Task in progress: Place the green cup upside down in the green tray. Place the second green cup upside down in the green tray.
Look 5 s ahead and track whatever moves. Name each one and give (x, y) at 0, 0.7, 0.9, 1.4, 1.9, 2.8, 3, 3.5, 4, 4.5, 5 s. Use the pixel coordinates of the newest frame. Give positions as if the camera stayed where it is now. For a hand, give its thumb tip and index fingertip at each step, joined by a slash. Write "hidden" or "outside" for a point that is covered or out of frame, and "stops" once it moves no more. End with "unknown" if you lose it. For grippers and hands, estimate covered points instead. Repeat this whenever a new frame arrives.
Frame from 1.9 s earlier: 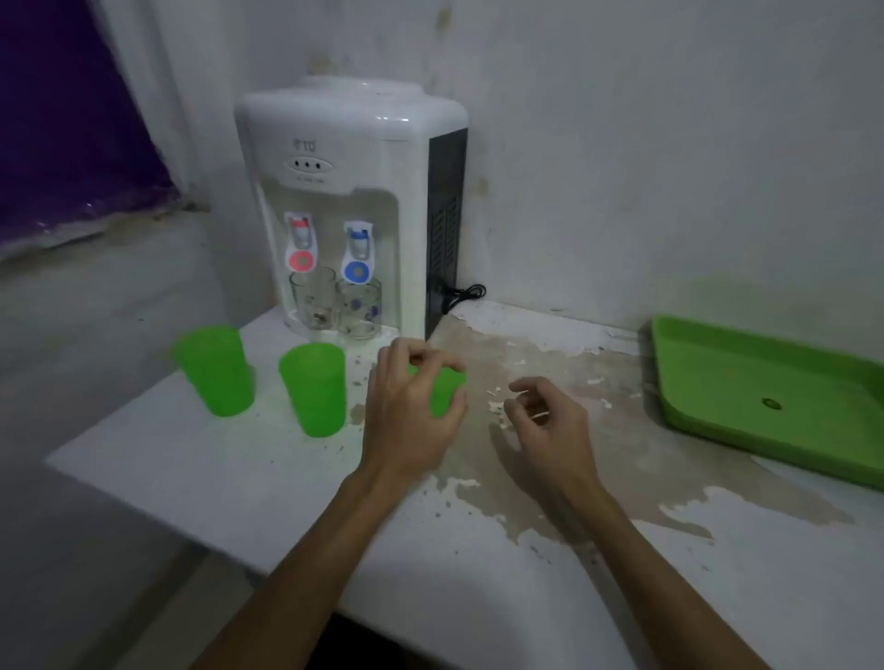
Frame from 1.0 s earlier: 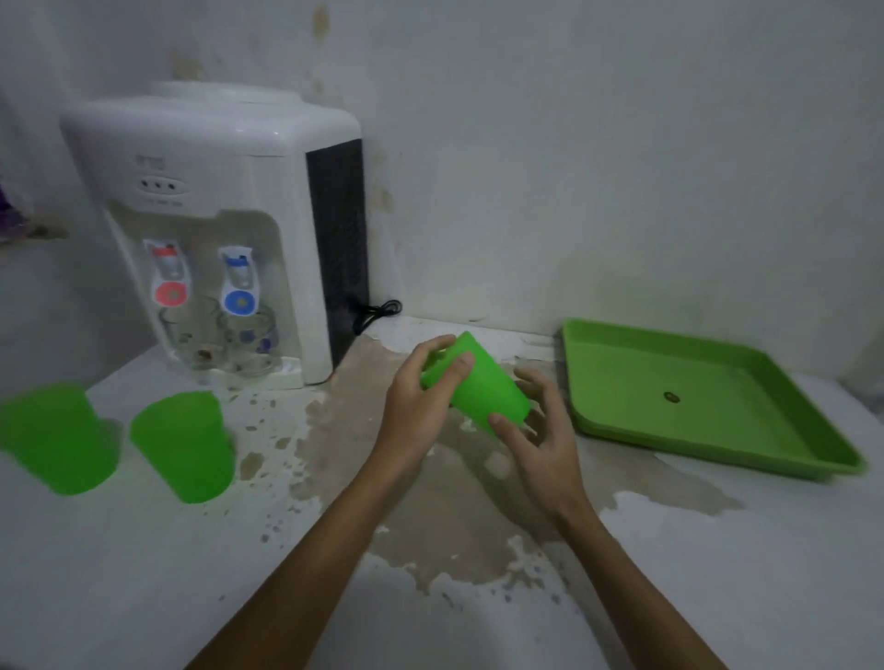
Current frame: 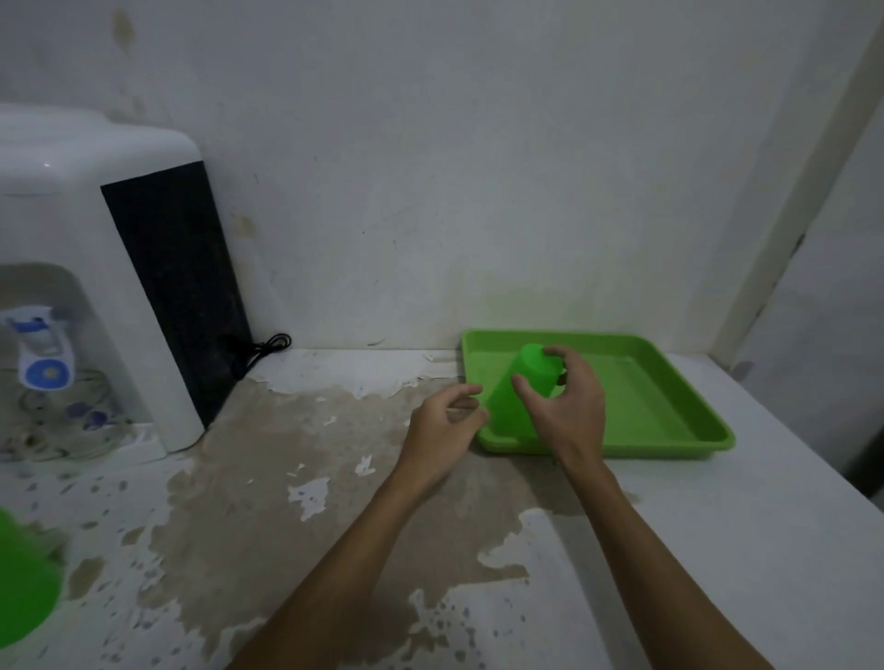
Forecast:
green plastic cup: (22, 580) (22, 580) (22, 580) (22, 580) (26, 582) (254, 430) (326, 424) (534, 410) (592, 377) (574, 399) (577, 402)
left hand: (484, 410)/(480, 385) (437, 409)/(449, 403) (367, 410)/(377, 405) (86, 478)/(94, 465) (35, 494)/(28, 485) (234, 396)/(231, 397) (313, 411)/(313, 402) (487, 418)/(490, 410) (525, 412)/(524, 373) (524, 426)/(525, 376) (518, 426)/(522, 381)
right hand: (516, 376)/(544, 353) (492, 377)/(508, 363) (427, 375)/(429, 373) (195, 455)/(184, 464) (158, 473)/(144, 482) (269, 418)/(254, 427) (338, 405)/(332, 404) (520, 383)/(549, 362) (572, 377)/(607, 346) (558, 399)/(581, 375) (569, 396)/(589, 371)

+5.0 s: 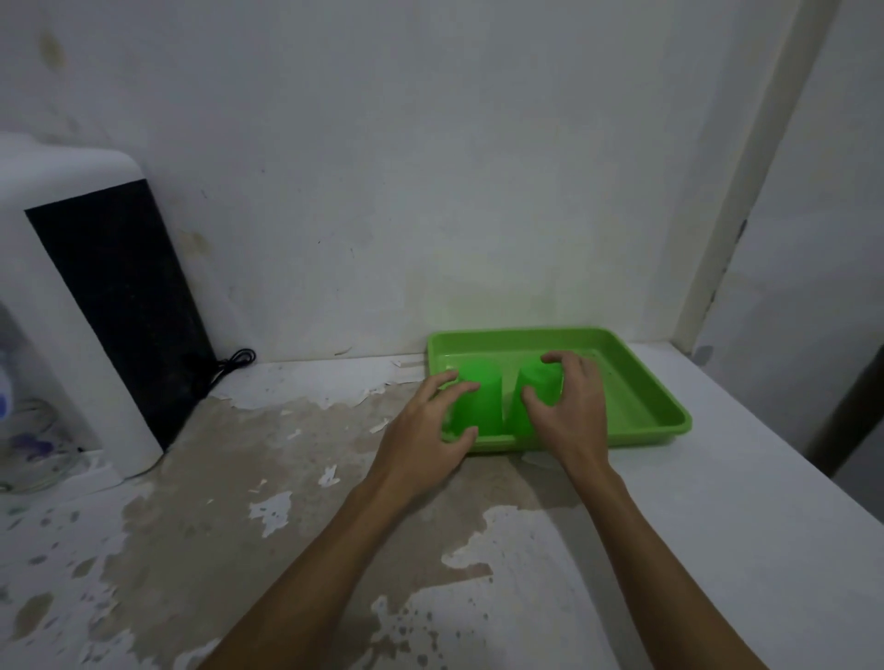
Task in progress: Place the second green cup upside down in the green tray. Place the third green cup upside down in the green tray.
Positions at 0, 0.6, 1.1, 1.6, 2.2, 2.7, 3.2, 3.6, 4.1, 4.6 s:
green plastic cup: (535, 397) (509, 406) stops
green plastic cup: outside outside outside outside outside (114, 463) (428, 395) (586, 400) (596, 372) (592, 390)
left hand: (476, 425)/(478, 380) (262, 467)/(272, 463) outside outside outside (67, 441)/(74, 410) (406, 378)/(400, 357) (531, 423)/(529, 396) (505, 388)/(509, 384) (494, 391)/(499, 383)
right hand: (528, 391)/(545, 366) (289, 433)/(289, 434) outside outside outside (112, 473)/(158, 411) (432, 384)/(490, 348) (579, 372)/(604, 354) (576, 368)/(604, 341) (575, 388)/(599, 363)

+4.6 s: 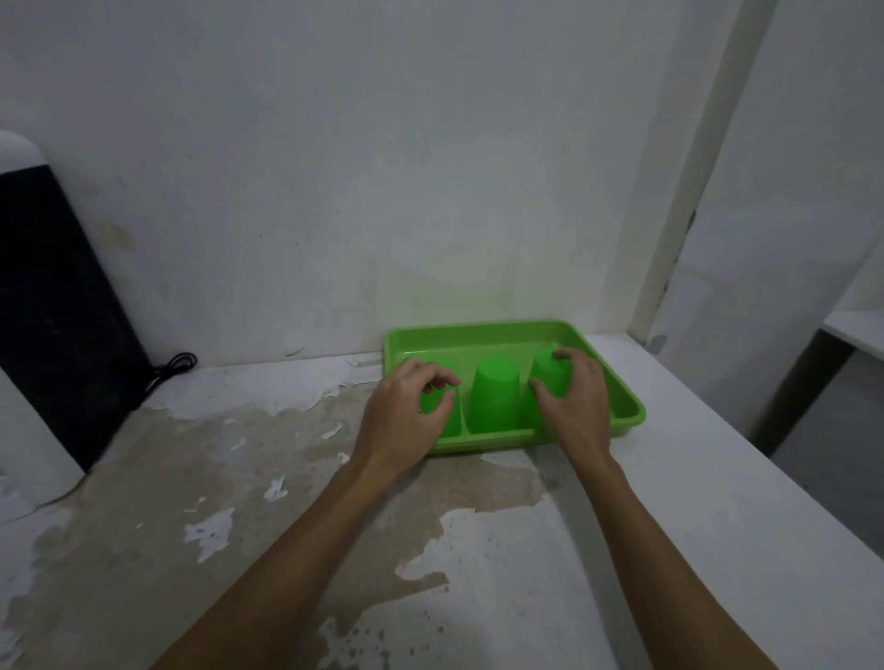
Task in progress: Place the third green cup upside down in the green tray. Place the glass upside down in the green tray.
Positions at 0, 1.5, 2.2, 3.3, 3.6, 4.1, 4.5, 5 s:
glass mug with blue pattern: outside outside outside (260, 380) (375, 319) (428, 310) (428, 345) (424, 364)
left hand: (448, 391)/(454, 383) outside outside (187, 388)/(174, 376) (312, 339)/(301, 323) (383, 334)/(383, 323) (387, 346)/(388, 340) (375, 350)/(377, 345)
right hand: (533, 383)/(556, 357) (12, 489)/(0, 496) (31, 489)/(8, 501) (220, 398)/(239, 378) (355, 326)/(360, 315) (400, 318)/(431, 288) (401, 353)/(416, 320) (400, 362)/(415, 335)

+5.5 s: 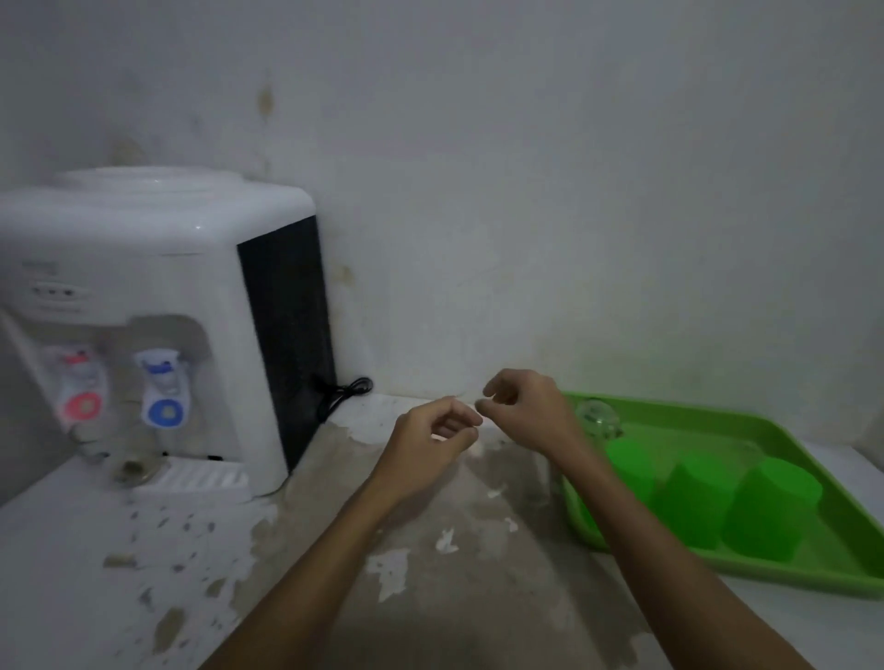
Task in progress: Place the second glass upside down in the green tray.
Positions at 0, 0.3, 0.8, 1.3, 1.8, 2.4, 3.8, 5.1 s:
clear glass with brown pattern: (119, 450) (119, 450) (119, 450) (124, 445) (132, 493) (346, 413) (665, 396) (651, 427)
left hand: (472, 431)/(478, 426) (321, 448)/(328, 442) (129, 450)/(50, 425) (142, 427)/(103, 418) (128, 461)/(94, 447) (341, 393)/(327, 357) (612, 408)/(613, 405) (598, 433)/(600, 424)
right hand: (480, 406)/(483, 401) (345, 432)/(346, 439) (211, 461)/(207, 474) (201, 462)/(196, 470) (204, 463)/(200, 473) (382, 390)/(357, 415) (636, 397)/(661, 370) (652, 415)/(654, 394)

